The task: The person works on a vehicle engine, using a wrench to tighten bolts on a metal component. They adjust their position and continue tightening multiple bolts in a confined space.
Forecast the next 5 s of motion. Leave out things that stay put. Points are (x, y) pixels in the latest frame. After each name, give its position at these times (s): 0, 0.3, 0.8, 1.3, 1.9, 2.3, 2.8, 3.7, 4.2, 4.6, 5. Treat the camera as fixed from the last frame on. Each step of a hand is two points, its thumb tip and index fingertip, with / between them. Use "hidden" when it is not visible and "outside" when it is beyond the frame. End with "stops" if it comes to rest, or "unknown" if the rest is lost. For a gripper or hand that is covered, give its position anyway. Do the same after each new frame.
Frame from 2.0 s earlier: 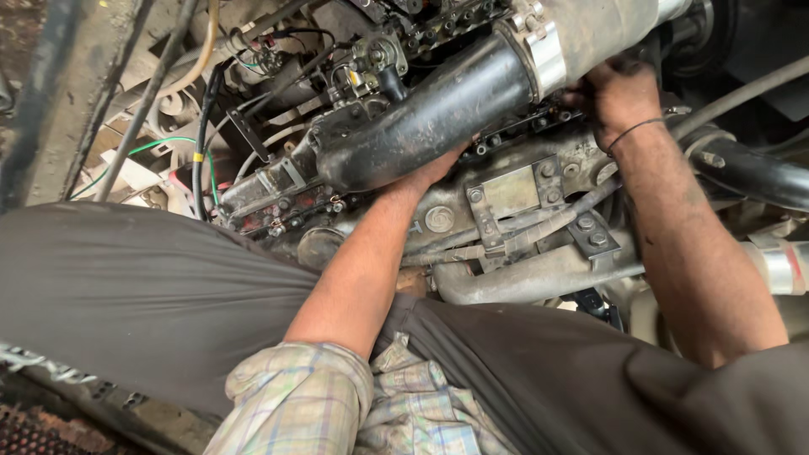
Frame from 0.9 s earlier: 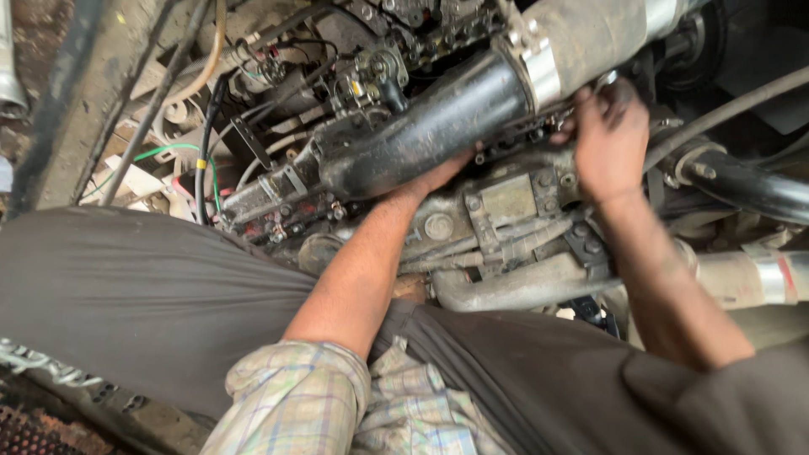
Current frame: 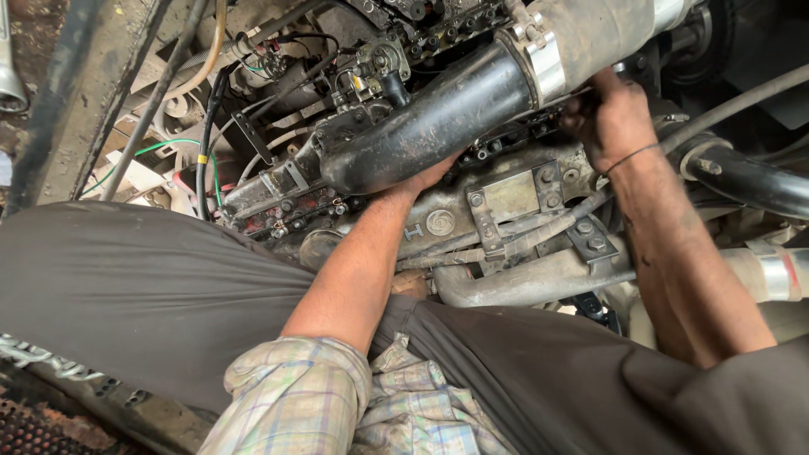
left hand: (418, 138)/(444, 115) (419, 142)/(445, 118) (418, 144)/(444, 120) (468, 143)/(453, 103) (471, 31)/(460, 9) (466, 38)/(463, 19) (430, 147)/(449, 116) (446, 130)/(444, 127) (413, 172)/(406, 156) (392, 186)/(387, 168) (379, 170)/(382, 165)
right hand: (591, 69)/(576, 75) (586, 86)/(568, 95) (577, 66)/(563, 70) (578, 98)/(566, 114) (589, 62)/(568, 86) (629, 3)/(599, 27) (599, 58)/(586, 72) (599, 73)/(582, 85) (602, 66)/(584, 82) (489, 105)/(477, 105) (482, 107)/(468, 109)

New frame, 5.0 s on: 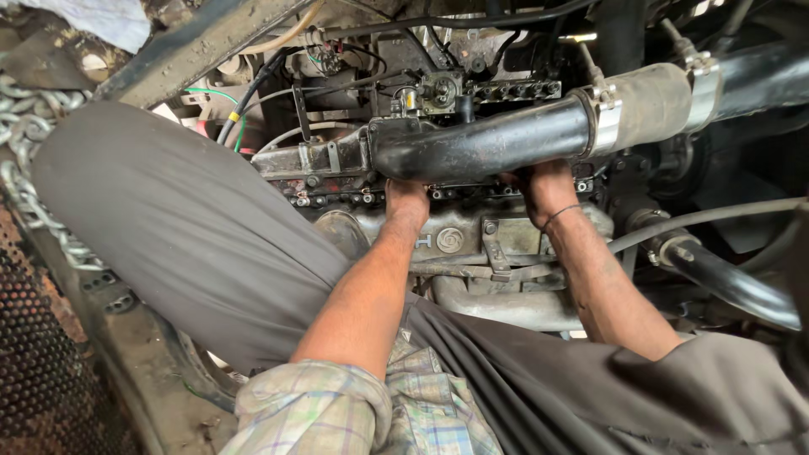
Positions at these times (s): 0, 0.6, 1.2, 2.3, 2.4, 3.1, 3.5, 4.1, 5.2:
left hand: (415, 173)/(415, 171) (423, 181)/(398, 177) (421, 178)/(409, 175) (429, 176)/(421, 174) (428, 178)/(420, 179) (439, 176)/(432, 167) (440, 175)/(434, 164) (435, 177)/(430, 175) (444, 173)/(440, 154)
right hand: (530, 145)/(516, 143) (536, 145)/(522, 142) (536, 140)/(520, 141) (524, 156)/(520, 147) (528, 150)/(523, 144) (525, 175)/(532, 194) (536, 154)/(527, 148) (544, 152)/(534, 154) (540, 159)/(536, 159)

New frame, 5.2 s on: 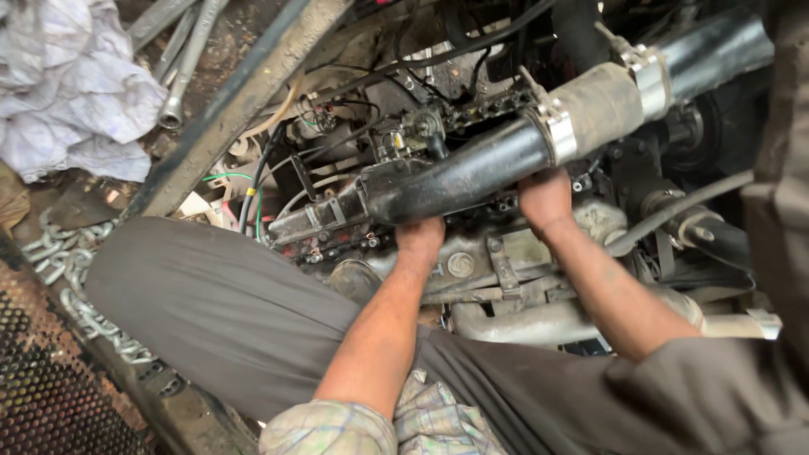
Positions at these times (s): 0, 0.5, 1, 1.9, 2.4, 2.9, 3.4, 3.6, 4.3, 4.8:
left hand: (437, 204)/(430, 187) (438, 203)/(435, 191) (442, 203)/(432, 190) (407, 200)/(417, 180) (439, 201)/(430, 190) (438, 209)/(431, 202) (435, 203)/(426, 188) stops
right hand: (524, 171)/(522, 171) (520, 174)/(523, 181) (523, 174)/(524, 175) (525, 171)/(520, 171) (522, 174)/(519, 173) (511, 182)/(514, 181) (516, 181)/(517, 171) (525, 171)/(521, 172) (520, 165)/(518, 164) (525, 171)/(521, 174)

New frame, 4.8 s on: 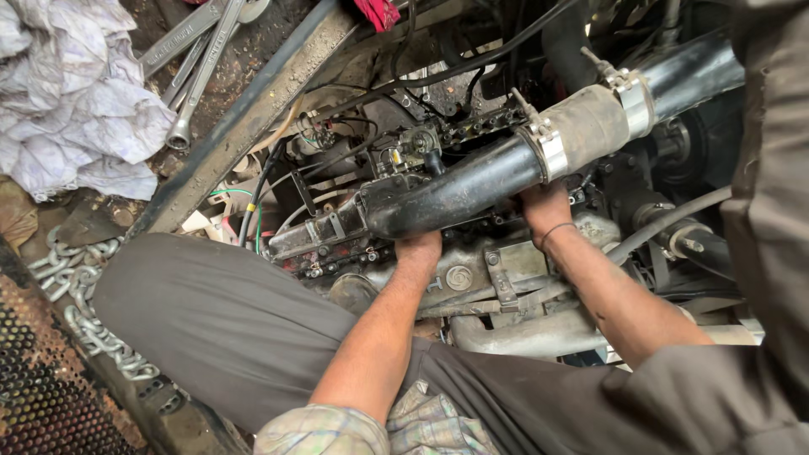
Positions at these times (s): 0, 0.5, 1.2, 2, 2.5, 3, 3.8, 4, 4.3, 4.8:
left hand: (433, 216)/(425, 202) (432, 213)/(419, 202) (415, 225)/(413, 206) (433, 213)/(426, 203) (416, 236)/(409, 229) (417, 239)/(411, 240) stops

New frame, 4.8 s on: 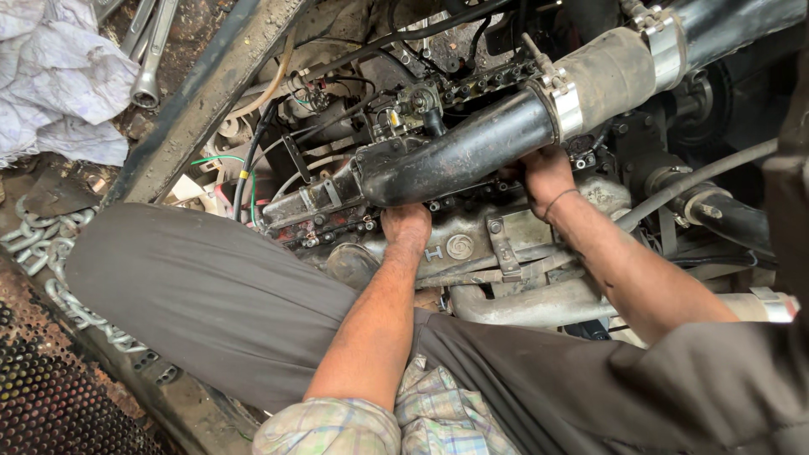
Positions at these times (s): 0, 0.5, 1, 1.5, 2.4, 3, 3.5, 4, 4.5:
right hand: (517, 143)/(510, 143) (519, 138)/(511, 139) (522, 146)/(515, 140) (522, 143)/(516, 130) (519, 160)/(516, 146) (530, 139)/(521, 138) (520, 149)/(517, 151) (518, 181)/(519, 155) (520, 142)/(508, 140)

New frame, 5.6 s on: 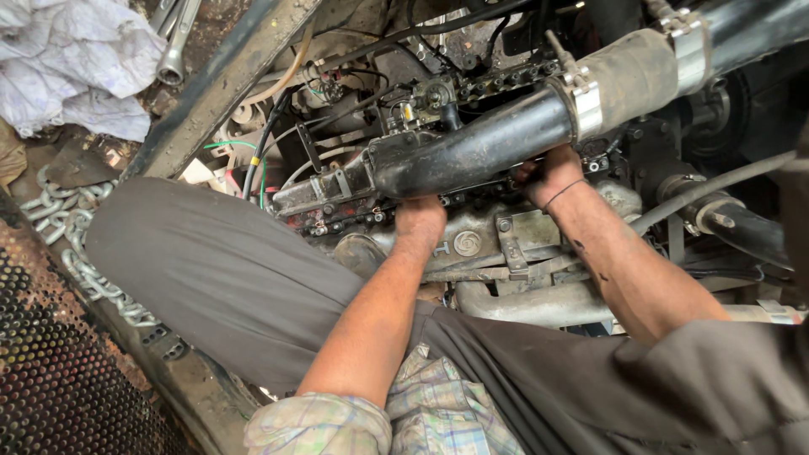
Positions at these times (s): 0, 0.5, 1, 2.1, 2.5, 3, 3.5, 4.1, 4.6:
silver metal wrench: hidden hidden hidden hidden hidden (554, 392) (431, 208) (429, 197) (428, 189)
left hand: (433, 202)/(429, 199) (429, 201)/(423, 200) (430, 201)/(416, 191) (380, 191)/(376, 188) (382, 197)/(375, 188) (371, 201)/(368, 191) (362, 196)/(364, 188) (364, 196)/(370, 186) (364, 198)/(365, 194)
right hand: (545, 132)/(539, 140) (548, 143)/(543, 150) (545, 145)/(540, 150) outside/(786, 185) outside (651, 416)/(603, 376) (477, 189)/(463, 196) (474, 161)/(458, 157) (446, 173)/(450, 163)

